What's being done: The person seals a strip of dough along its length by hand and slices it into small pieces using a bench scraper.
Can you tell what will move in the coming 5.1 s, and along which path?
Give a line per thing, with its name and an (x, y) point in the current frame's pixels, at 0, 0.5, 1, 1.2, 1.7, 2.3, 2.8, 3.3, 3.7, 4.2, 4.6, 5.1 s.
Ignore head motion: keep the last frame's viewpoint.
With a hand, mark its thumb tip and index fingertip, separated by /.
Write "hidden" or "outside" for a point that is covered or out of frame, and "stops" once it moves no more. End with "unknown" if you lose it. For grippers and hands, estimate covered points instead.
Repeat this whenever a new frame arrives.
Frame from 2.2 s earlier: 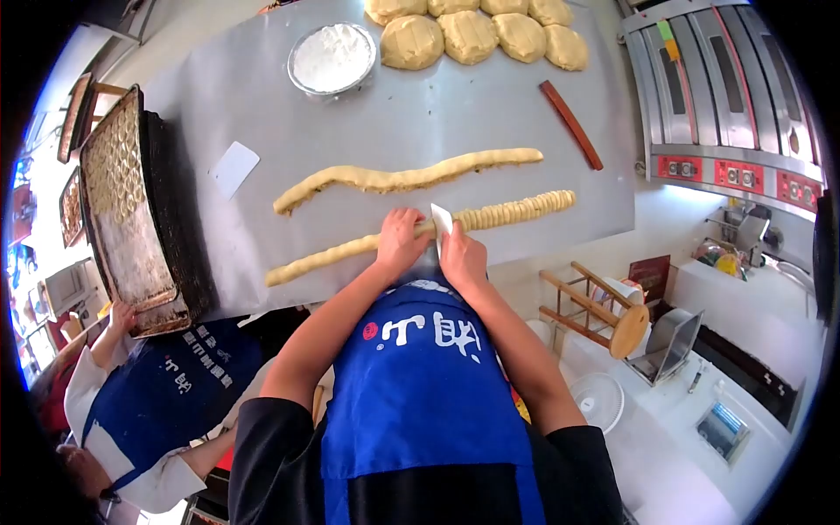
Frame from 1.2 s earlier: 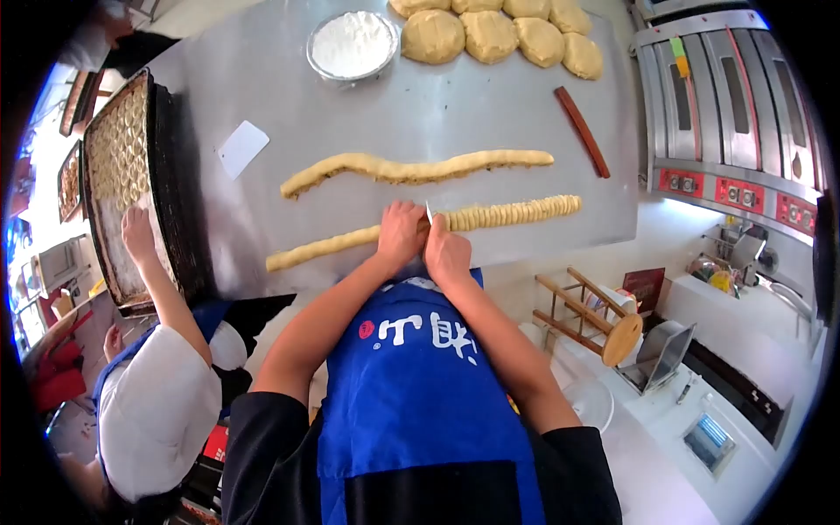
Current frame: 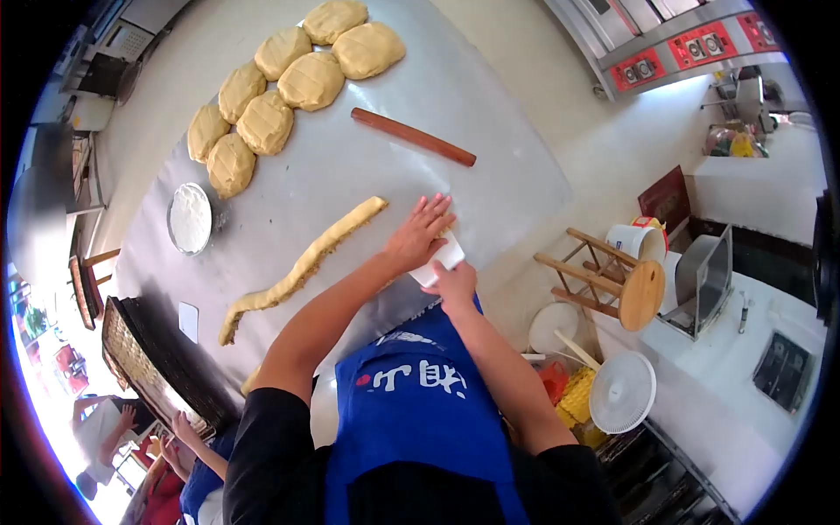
white plastic bench scraper: (440, 260) (379, 226) (238, 315) (283, 330) (406, 311) (478, 308) (443, 282) (421, 310) (379, 293) (317, 286) (337, 301) (322, 308)
short section of sliced dough: (442, 234) (300, 268) (186, 335) (199, 347) (167, 448) stops
short section of sliced dough: (373, 280) (373, 280) (373, 280) (373, 280) (373, 280) (373, 280) (373, 280) (390, 273) (384, 270) (338, 266) (290, 284) (262, 291)
left hand: (444, 242)/(455, 216) (366, 210)/(371, 189) (174, 324)/(179, 307) (174, 363)/(175, 355) (254, 331)/(240, 321) (426, 276)/(425, 249) (365, 261)/(374, 244) (379, 288)/(379, 263) (387, 275)/(391, 249) (301, 245)/(321, 225) (239, 280)/(252, 263) (218, 293)/(224, 277)
right hand: (433, 262)/(436, 259) (375, 242)/(388, 244) (240, 319)/(250, 314) (285, 335)/(290, 320) (416, 314)/(419, 307) (483, 314)/(484, 310) (445, 290)/(452, 288) (426, 317)/(429, 315) (375, 285)/(376, 284) (317, 283)/(328, 292) (346, 300)/(352, 294) (328, 306)/(333, 295)

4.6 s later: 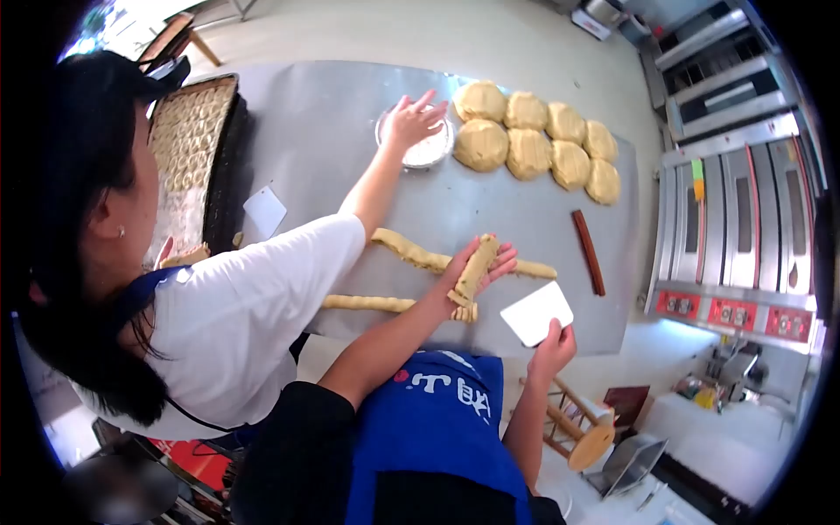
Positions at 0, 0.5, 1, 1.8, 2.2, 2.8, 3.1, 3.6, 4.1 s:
white plastic bench scraper: (537, 314) (524, 311) (512, 319) (511, 324) (491, 320) (492, 325) (454, 315) (440, 312) (444, 305)
short section of sliced dough: (475, 269) (449, 252) (312, 167) (304, 160) stops
left hand: (476, 235)/(495, 235) (446, 222)/(462, 218) (285, 139)/(291, 141) (430, 322)/(429, 300) (431, 322)/(432, 297) (436, 316)/(437, 299) (434, 310)/(433, 302) stops
right hand: (556, 319)/(551, 317) (546, 314)/(539, 309) (533, 323)/(526, 319) (528, 331)/(524, 327) (509, 324)/(505, 324) (498, 332)/(501, 325) (452, 329)/(457, 331) (438, 331)/(439, 331) (443, 317)/(445, 323)

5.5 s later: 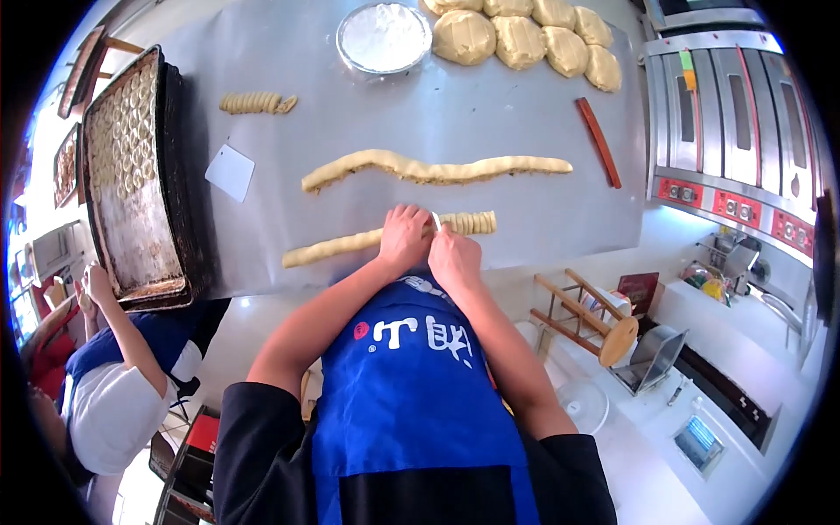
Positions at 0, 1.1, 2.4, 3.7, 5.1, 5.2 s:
white plastic bench scraper: (436, 222) (421, 226) (414, 232) (502, 237) hidden hidden
long partly sliced dough log: (390, 235) (390, 233) (391, 233) (377, 229) (394, 214) (394, 214)
left hand: (430, 232)/(427, 222) (419, 237)/(416, 225) (399, 235)/(396, 222) (391, 252)/(375, 231) (221, 290)/(222, 287) (226, 298)/(227, 295)
right hand: (436, 236)/(441, 240) (422, 237)/(427, 240) (417, 233)/(426, 235) (517, 227)/(515, 219) (343, 85)/(369, 43) (343, 86)/(370, 43)

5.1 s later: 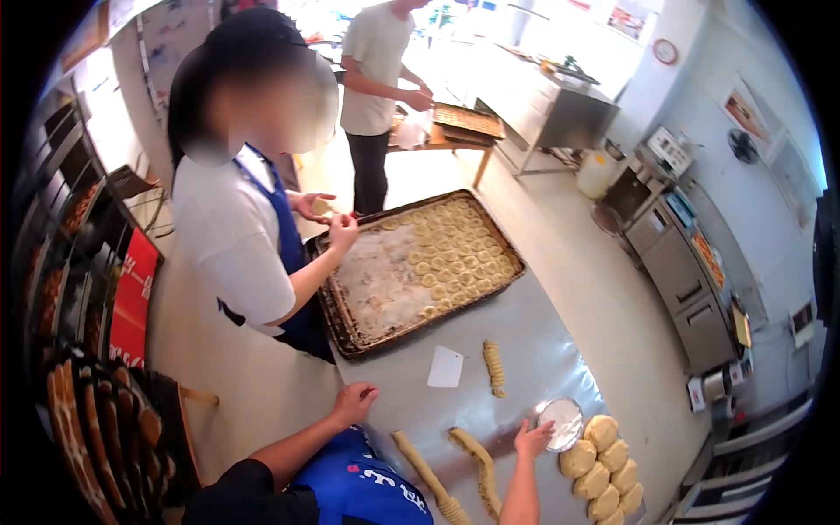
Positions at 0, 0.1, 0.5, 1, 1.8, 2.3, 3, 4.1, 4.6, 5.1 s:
left hand: (378, 393)/(376, 391) (372, 397)/(370, 395) (445, 410)/(457, 422) (488, 445)/(498, 456) (458, 447)/(469, 459) (460, 464)/(456, 462) (419, 482)/(438, 465) (431, 505)/(456, 492) (445, 512)/(469, 500) (444, 500)/(448, 495)
right hand: (524, 421)/(555, 420) (524, 422)/(555, 421) (508, 452)/(517, 443) outside outside outside outside outside outside outside

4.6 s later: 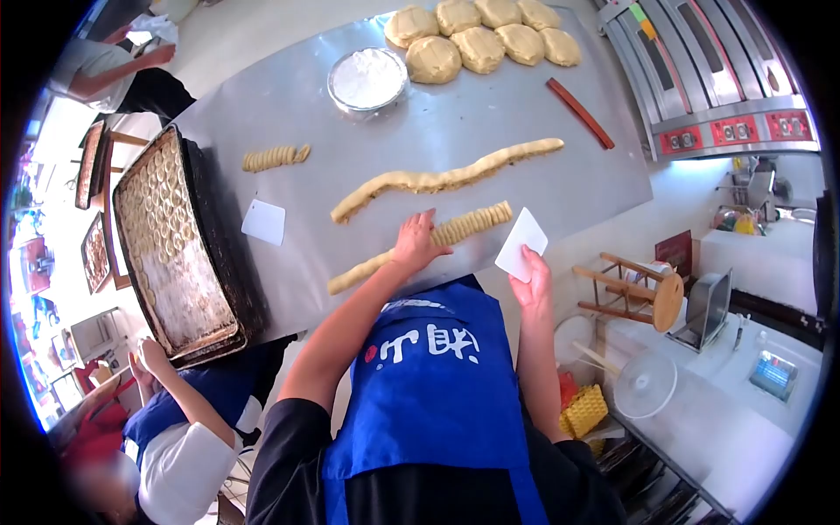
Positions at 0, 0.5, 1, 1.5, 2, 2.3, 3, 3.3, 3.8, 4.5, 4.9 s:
white plastic bench scraper: (521, 244) (476, 248) (427, 248) (437, 230) (424, 234) (432, 234) (423, 242) (414, 238) (410, 241) (402, 242) (399, 245)
left hand: (447, 247)/(437, 214) (428, 246)/(423, 239) (418, 244)/(418, 239) (423, 244)/(420, 239) (422, 245)/(418, 238) (417, 246)/(412, 239) (413, 250)/(409, 243) (413, 250)/(409, 244) (409, 254)/(405, 247) (402, 258)/(397, 250) (398, 259)/(394, 252)
right hand: (525, 248)/(521, 236) (479, 252)/(478, 249) (437, 268)/(437, 262) (442, 243)/(448, 248) (428, 250)/(434, 251) (437, 247)/(445, 248) (427, 253)/(435, 253) (418, 251)/(423, 250) (413, 252)/(420, 251) (407, 256)/(413, 255) (401, 256)/(409, 253)

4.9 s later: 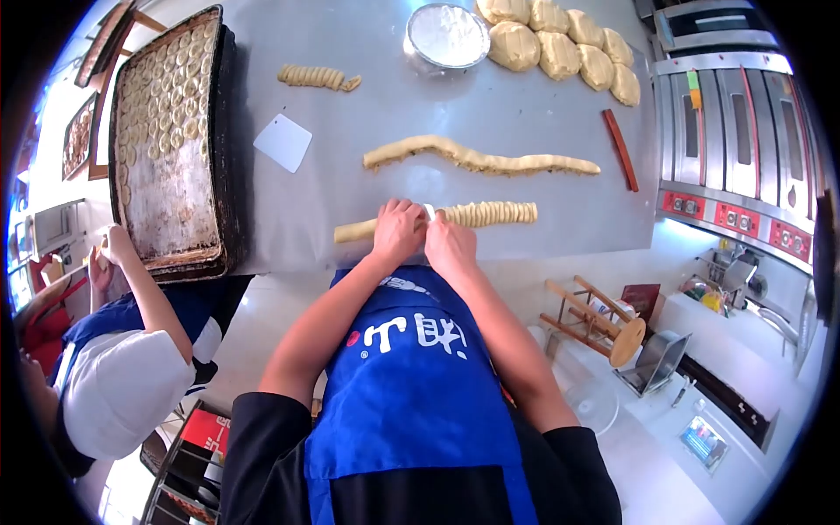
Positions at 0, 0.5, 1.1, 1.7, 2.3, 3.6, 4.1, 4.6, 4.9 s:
white plastic bench scraper: (430, 213) (425, 217) (415, 217) (406, 213) (404, 213) (386, 227) (382, 225) (378, 225) (360, 222)
long partly sliced dough log: (436, 218) (433, 218) (431, 219) (430, 219) (426, 220) (420, 220) stops
left hand: (423, 225)/(421, 218) (417, 227)/(414, 217) (410, 224)/(407, 217) (402, 229)/(398, 221) (395, 225)/(390, 216) (374, 232)/(370, 221) (366, 232)/(361, 224) (359, 233)/(354, 223) (358, 238)/(354, 228)
right hand: (431, 224)/(438, 223) (426, 230)/(433, 229) (415, 228)/(423, 227) (406, 229)/(415, 225) (403, 223)/(413, 221) (387, 227)/(397, 222) (383, 224)/(393, 218) (378, 225)/(389, 221) (357, 230)/(366, 228)

